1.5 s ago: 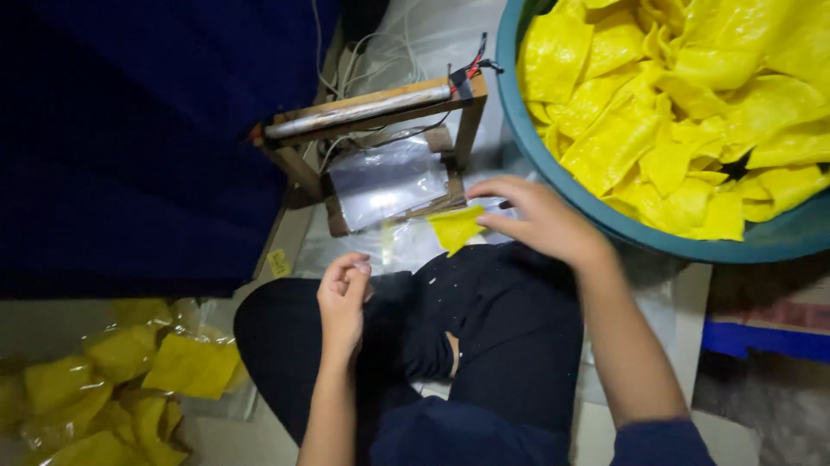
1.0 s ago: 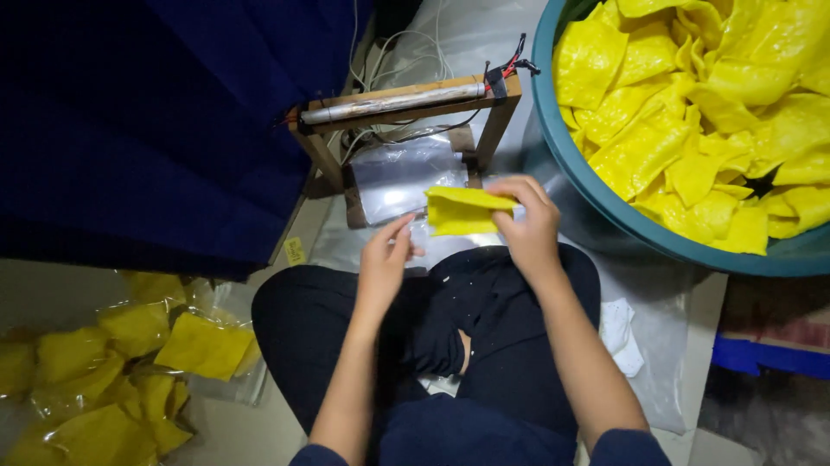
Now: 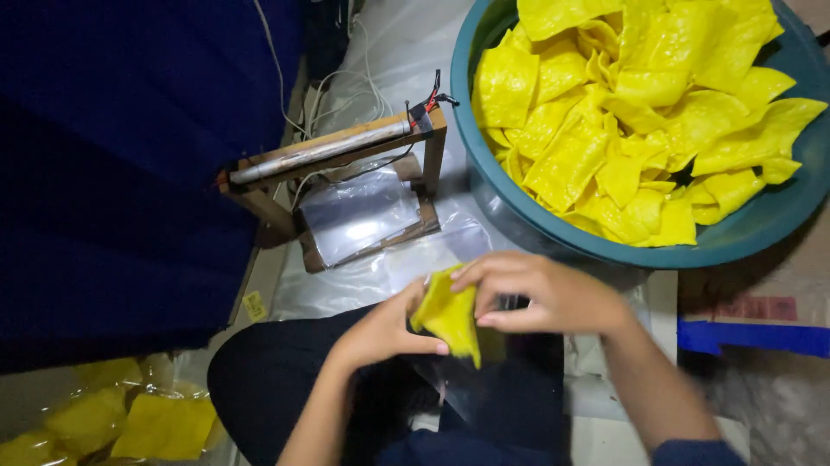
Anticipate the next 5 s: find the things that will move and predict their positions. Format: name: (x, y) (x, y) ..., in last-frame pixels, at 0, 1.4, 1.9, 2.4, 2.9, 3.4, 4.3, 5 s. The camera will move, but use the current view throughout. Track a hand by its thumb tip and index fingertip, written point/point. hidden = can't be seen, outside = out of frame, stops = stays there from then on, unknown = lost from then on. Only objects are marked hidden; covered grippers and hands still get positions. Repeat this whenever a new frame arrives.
clear plastic bag of yellow crackers: (460, 330) (508, 324) (518, 339) (490, 331) (486, 315) (485, 345) (463, 306) (439, 318)
yellow cracker: (449, 313) (501, 316) hidden hidden hidden hidden hidden hidden
long yellow cracker: hidden (548, 232) (532, 276) (493, 306) (480, 292) (478, 321) hidden hidden
triangular yellow cracker: hidden hidden hidden hidden hidden (533, 250) (463, 299) hidden
left hand: (455, 352)/(449, 293) (482, 356)/(485, 282) (480, 350)/(484, 283) (495, 340)/(486, 291) (471, 322)/(471, 284) (465, 351)/(478, 319) (496, 355)/(437, 273) (441, 351)/(413, 264)
right hand: (475, 321)/(481, 317) (583, 184)/(588, 169) (559, 238)/(560, 221) (497, 289)/(492, 264) (611, 148)/(619, 131) (543, 234)/(539, 215) (471, 297)/(474, 289) (486, 330)/(478, 320)

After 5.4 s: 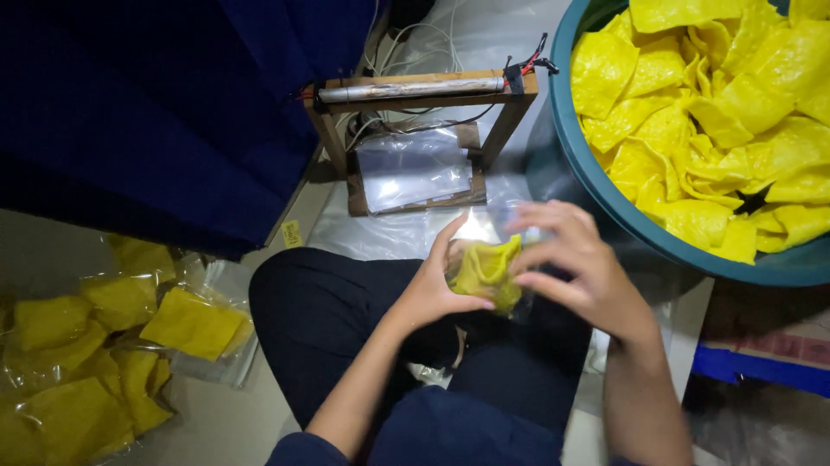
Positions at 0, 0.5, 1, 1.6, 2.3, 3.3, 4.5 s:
clear plastic bag of yellow crackers: (493, 274) (485, 255) (498, 262) (507, 258) (443, 180) (436, 160) (434, 161)
left hand: (492, 308)/(465, 215) (463, 250)/(468, 236) (446, 236)/(433, 234) (456, 243)/(463, 238) (390, 138)/(369, 150) (385, 108)/(360, 129) (388, 108)/(362, 131)
right hand: (517, 282)/(513, 273) (518, 242)/(528, 242) (558, 240)/(578, 242) (558, 243)/(559, 239) (487, 123)/(487, 133) (480, 98)/(486, 115) (479, 103)/(484, 120)

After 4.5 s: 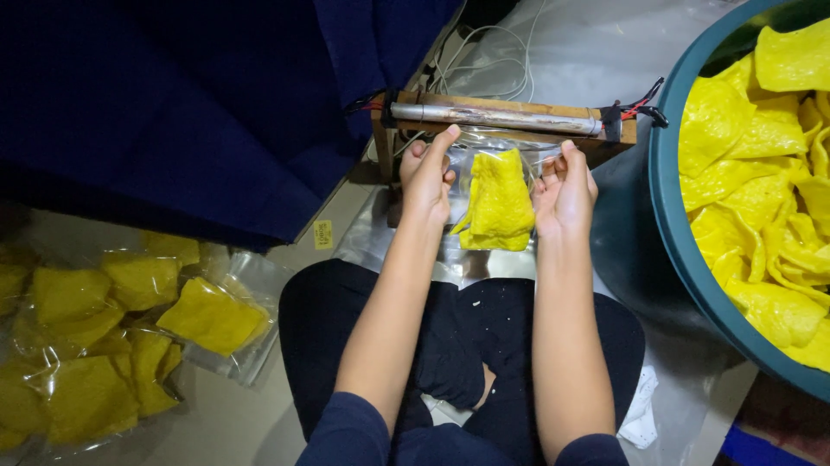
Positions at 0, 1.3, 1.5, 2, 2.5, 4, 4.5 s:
clear plastic bag of yellow crackers: (498, 195) (497, 196) (496, 195) (494, 196) (491, 211) (511, 337) (512, 334)
left hand: (459, 129)/(424, 147) (457, 130)/(423, 149) (453, 130)/(421, 150) (447, 132)/(417, 151) (460, 178)/(418, 180) (492, 321)/(446, 318) (463, 297)/(430, 287)
right hand: (562, 141)/(563, 160) (564, 139)/(565, 156) (562, 136)/(563, 153) (556, 134)/(558, 152) (586, 188)/(578, 191) (549, 323)/(553, 318) (525, 377)/(547, 274)

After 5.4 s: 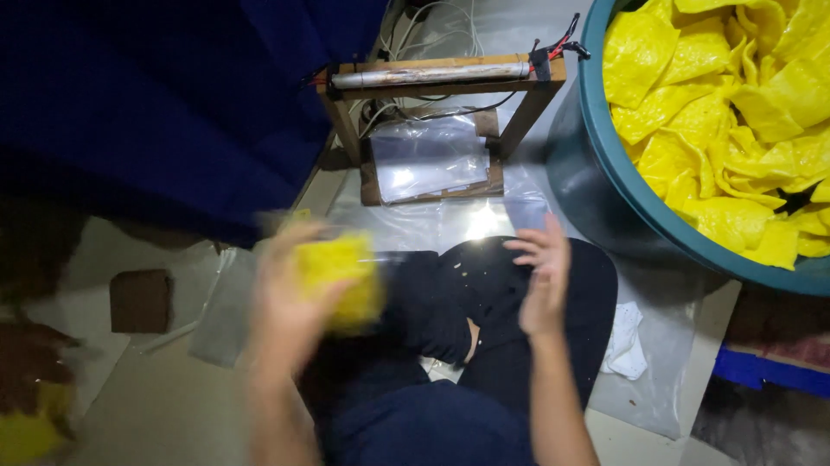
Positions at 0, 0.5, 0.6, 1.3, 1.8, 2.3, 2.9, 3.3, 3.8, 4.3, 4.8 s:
clear plastic bag of yellow crackers: (335, 278) (104, 324) stops
clear plastic bag of yellow crackers: hidden (472, 223) (486, 223) (492, 248) (489, 235) (540, 239) (540, 238) (539, 247) (550, 282) (546, 287) (544, 286)
square yellow cracker: (637, 58) (637, 58) (637, 58) (637, 58) (637, 58) (597, 239) (573, 238) (544, 235) (546, 277) (537, 294) (537, 288)
yellow cracker: hidden hidden hidden outside outside outside outside (778, 97) (629, 234) (578, 269) (576, 265)
left hand: (359, 284)/(317, 230) (455, 238)/(435, 231) (446, 235)/(436, 236) (449, 215)/(458, 210) (466, 214)/(461, 218) (528, 215)/(532, 177) (515, 261)/(522, 215) (516, 273)/(513, 247) (517, 306)/(521, 271) (508, 322)/(513, 280) (509, 317)/(512, 279)
right hand: (553, 271)/(551, 216) (605, 285)/(605, 241) (611, 288)/(609, 248) (624, 171)/(627, 161) (650, 96)/(696, 77) (590, 256)/(588, 233) (583, 233)/(585, 227) (776, 111)/(817, 97) (640, 211)/(633, 195) (777, 189)/(774, 155) (760, 170)/(796, 161)

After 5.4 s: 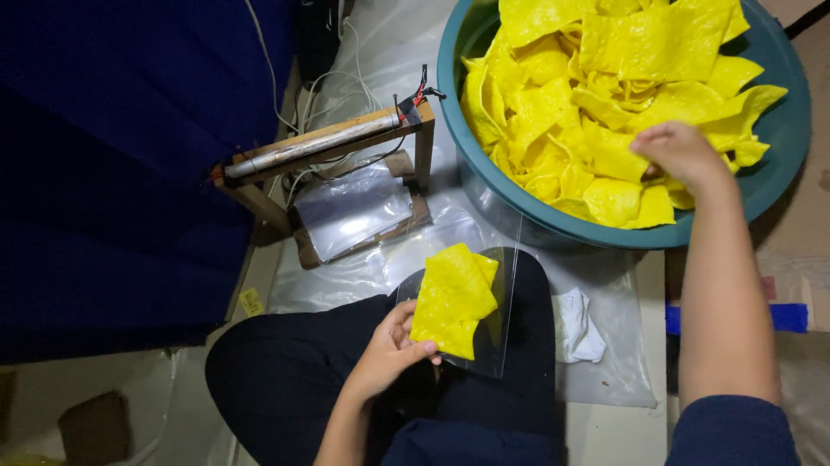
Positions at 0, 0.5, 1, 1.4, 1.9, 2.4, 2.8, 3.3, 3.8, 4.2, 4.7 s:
clear plastic bag of yellow crackers: (460, 304) (436, 326) (463, 338) (419, 329) (445, 324) (434, 316) (429, 312) (426, 310) (423, 308) (445, 285) (443, 288)
square yellow cracker: (446, 311) (427, 326) (447, 341) hidden hidden hidden hidden hidden hidden hidden hidden
yellow cracker: (620, 155) (593, 121) (510, 277) (459, 311) (478, 310) (432, 306) (426, 300) (424, 299) (422, 296) hidden hidden
small yellow cracker: hidden hidden hidden hidden hidden hidden hidden hidden (626, 109) (518, 152) (438, 265)
left hand: (435, 346)/(430, 306) (430, 360)/(432, 329) (440, 377)/(444, 339) (403, 362)/(403, 329) (406, 371)/(406, 325) (425, 359)/(412, 303) (424, 352)/(407, 300) (421, 352)/(404, 304) (420, 352)/(401, 302) (429, 323)/(425, 286) (421, 325)/(378, 247)
right hand: (632, 146)/(637, 145) (634, 133)/(658, 103) (515, 224)/(518, 210) (444, 314)/(460, 279) (461, 287)/(490, 296) (582, 129)/(582, 117) (601, 96)/(594, 86) (674, 89)/(671, 85) (639, 106)/(658, 88) (546, 153)/(567, 121) (471, 289)/(462, 280)

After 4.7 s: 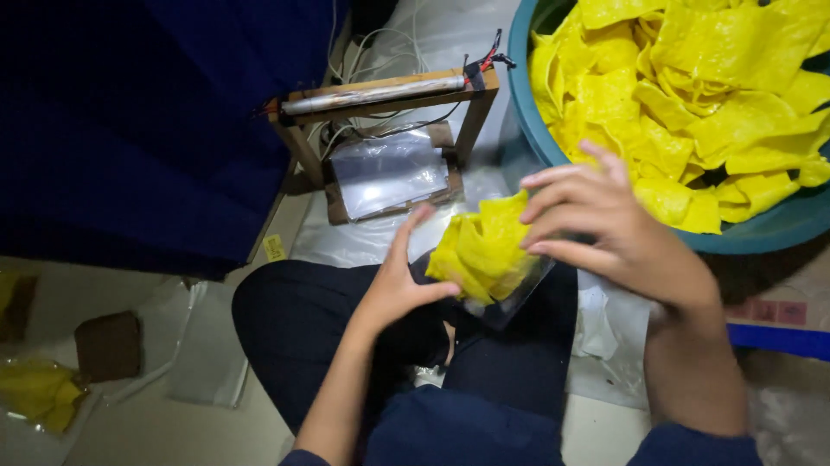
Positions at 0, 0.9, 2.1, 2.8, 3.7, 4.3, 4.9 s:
clear plastic bag of yellow crackers: (486, 259) (484, 244) (479, 248) (473, 254) (478, 262) (458, 266) (455, 264)
small yellow cracker: hidden hidden hidden hidden (466, 250) (447, 265) hidden
left hand: (459, 292)/(426, 210) (504, 293)/(436, 223) (473, 283)/(428, 217) (469, 287)/(425, 224) (468, 295)/(438, 224) (459, 296)/(442, 227) (446, 295)/(406, 231)
right hand: (534, 258)/(526, 249) (504, 244)/(508, 240) (664, 158)/(640, 151) (655, 168)/(629, 161) (507, 233)/(492, 236) (496, 278)/(460, 269) (521, 250)/(510, 208)

